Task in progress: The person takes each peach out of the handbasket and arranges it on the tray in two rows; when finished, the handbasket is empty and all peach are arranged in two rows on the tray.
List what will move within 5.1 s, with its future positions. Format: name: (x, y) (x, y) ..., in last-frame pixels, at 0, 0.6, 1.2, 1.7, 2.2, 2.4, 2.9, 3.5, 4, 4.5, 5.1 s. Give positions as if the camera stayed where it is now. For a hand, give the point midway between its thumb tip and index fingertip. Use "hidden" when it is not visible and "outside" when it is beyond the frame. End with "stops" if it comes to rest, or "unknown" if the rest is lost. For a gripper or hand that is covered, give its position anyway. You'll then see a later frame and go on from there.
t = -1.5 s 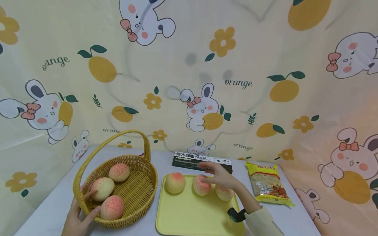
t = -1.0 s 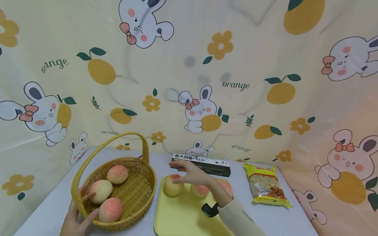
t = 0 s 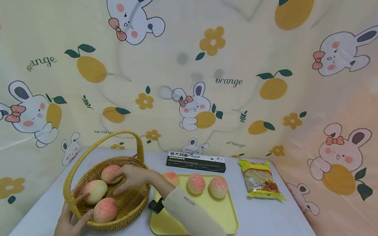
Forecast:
pink and yellow peach: (105, 210) (105, 211) (105, 211) (105, 212) (105, 212) (105, 211) (105, 211) (105, 212) (105, 212) (105, 210) (111, 196)
right hand: (115, 188) (106, 203) (106, 205) (105, 206) (106, 207) (106, 207) (105, 208) (102, 210) (102, 210) (103, 207) (110, 192)

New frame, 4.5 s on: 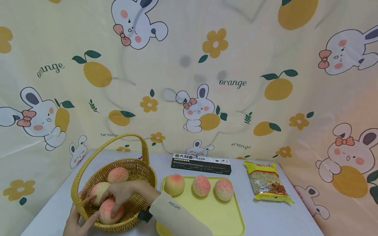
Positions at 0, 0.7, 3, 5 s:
pink and yellow peach: (111, 212) (117, 197) (173, 210) (178, 217)
right hand: (109, 209) (116, 194) (174, 206) (177, 215)

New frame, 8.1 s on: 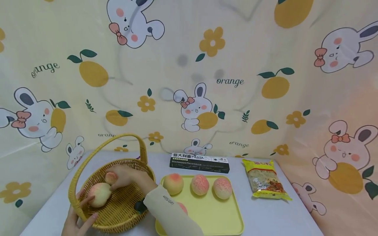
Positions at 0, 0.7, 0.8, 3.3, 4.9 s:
pink and yellow peach: (113, 178) (115, 178) (116, 178) (123, 172) (170, 183)
right hand: (112, 180) (115, 179) (115, 178) (124, 171) (170, 180)

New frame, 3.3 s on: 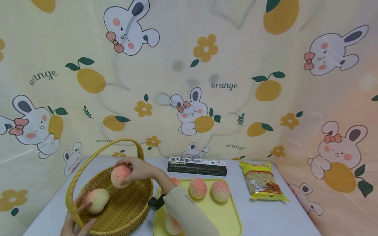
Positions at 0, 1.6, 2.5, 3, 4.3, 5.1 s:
pink and yellow peach: (121, 176) (168, 186) (191, 202) (198, 213) (202, 217) (202, 218)
right hand: (121, 175) (168, 183) (191, 200) (198, 210) (202, 214) (194, 196)

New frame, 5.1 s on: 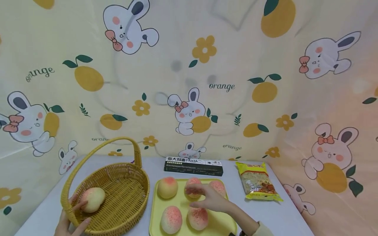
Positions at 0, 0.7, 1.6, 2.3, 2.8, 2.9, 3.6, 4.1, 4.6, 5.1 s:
pink and yellow peach: (93, 200) (93, 200) (93, 200) (92, 200) (91, 200) (91, 201) (91, 201) (92, 202) (99, 193) (119, 176)
right hand: (190, 195) (146, 175) (107, 182) (92, 191) (93, 193) (92, 194) (88, 195) (90, 198) (101, 190) (122, 172)

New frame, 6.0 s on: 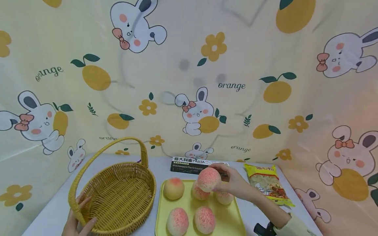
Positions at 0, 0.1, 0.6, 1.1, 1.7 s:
pink and yellow peach: (209, 180) (214, 184) (229, 211) (230, 219) (231, 221)
right hand: (213, 176) (218, 180) (232, 207) (232, 215) (233, 217)

